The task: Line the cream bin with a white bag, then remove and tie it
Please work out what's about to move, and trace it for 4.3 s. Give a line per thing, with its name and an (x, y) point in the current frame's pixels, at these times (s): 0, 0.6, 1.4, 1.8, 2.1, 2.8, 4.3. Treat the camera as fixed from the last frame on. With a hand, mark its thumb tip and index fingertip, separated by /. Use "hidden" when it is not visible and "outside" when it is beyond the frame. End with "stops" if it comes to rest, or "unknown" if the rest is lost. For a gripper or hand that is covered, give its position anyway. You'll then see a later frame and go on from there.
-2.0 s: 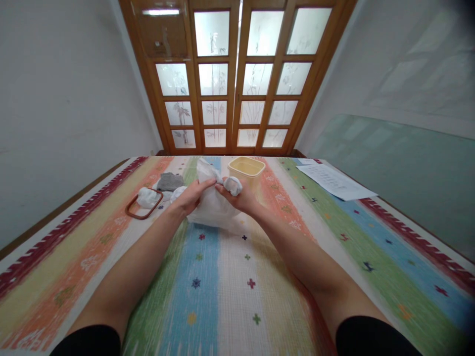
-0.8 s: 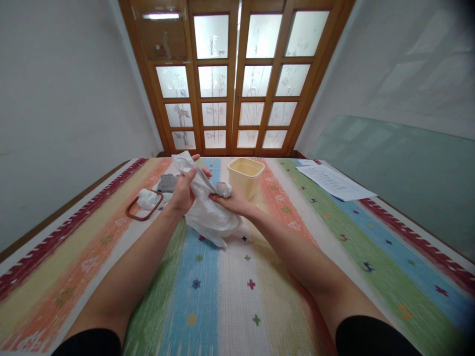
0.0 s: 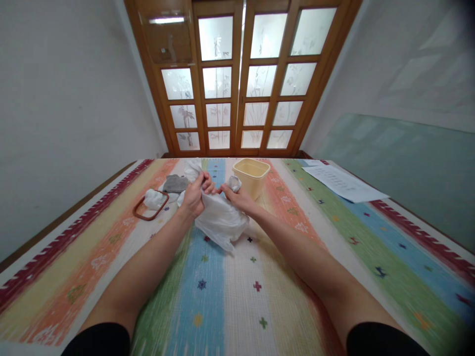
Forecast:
white plastic bag: (220, 216) (220, 216) (216, 213) (214, 218) (217, 216) (227, 223) (216, 204)
left hand: (206, 168)/(207, 178) (227, 197)/(226, 181) (219, 185)/(221, 194) (227, 185)/(225, 190) (227, 184)/(225, 188) (230, 191)/(227, 200) (206, 170)/(216, 172)

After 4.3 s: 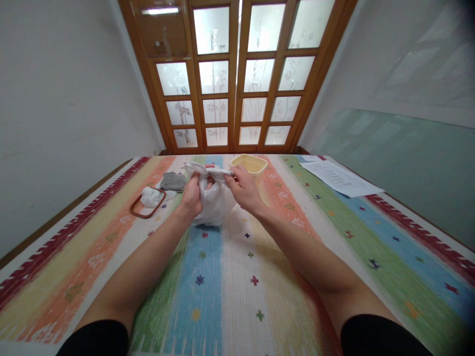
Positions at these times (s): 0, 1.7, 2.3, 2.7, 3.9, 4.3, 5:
white plastic bag: (213, 201) (213, 206) (214, 205) (217, 214) (219, 203) (223, 206) (216, 207)
left hand: (203, 167)/(213, 168) (208, 168)/(215, 175) (209, 175)/(221, 169) (224, 191)/(229, 169) (210, 187)/(210, 194) (217, 199)/(216, 205) (204, 175)/(199, 178)
right hand: (225, 176)/(228, 182) (219, 183)/(217, 184) (229, 170)/(218, 183) (217, 185)/(216, 187) (233, 175)/(232, 179) (231, 179)/(230, 182) (232, 178)/(232, 188)

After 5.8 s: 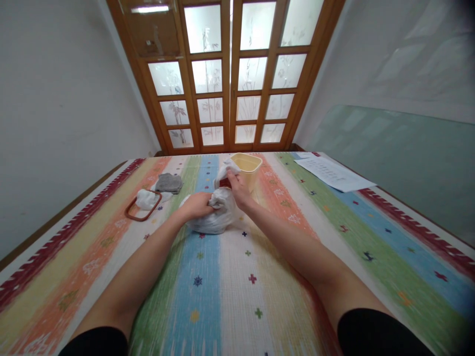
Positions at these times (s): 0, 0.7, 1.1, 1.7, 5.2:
white plastic bag: (217, 211) (210, 196) (217, 201) (212, 199) (217, 194)
left hand: (216, 208)/(215, 205) (215, 192)/(213, 185) (226, 205)/(220, 187) (212, 194)/(205, 180) (208, 194)/(209, 182)
right hand: (228, 170)/(222, 177) (212, 197)/(208, 192) unknown

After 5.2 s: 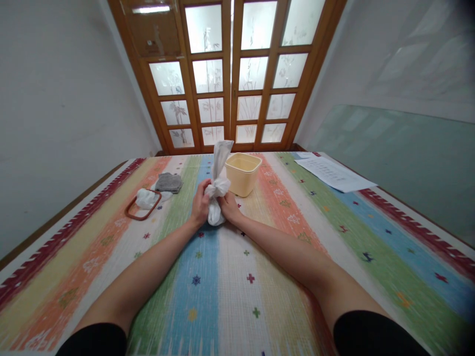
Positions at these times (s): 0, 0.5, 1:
white plastic bag: (217, 194) (223, 202) (220, 205)
left hand: (208, 194)/(209, 182) (230, 216)/(227, 198) (225, 206)/(225, 211)

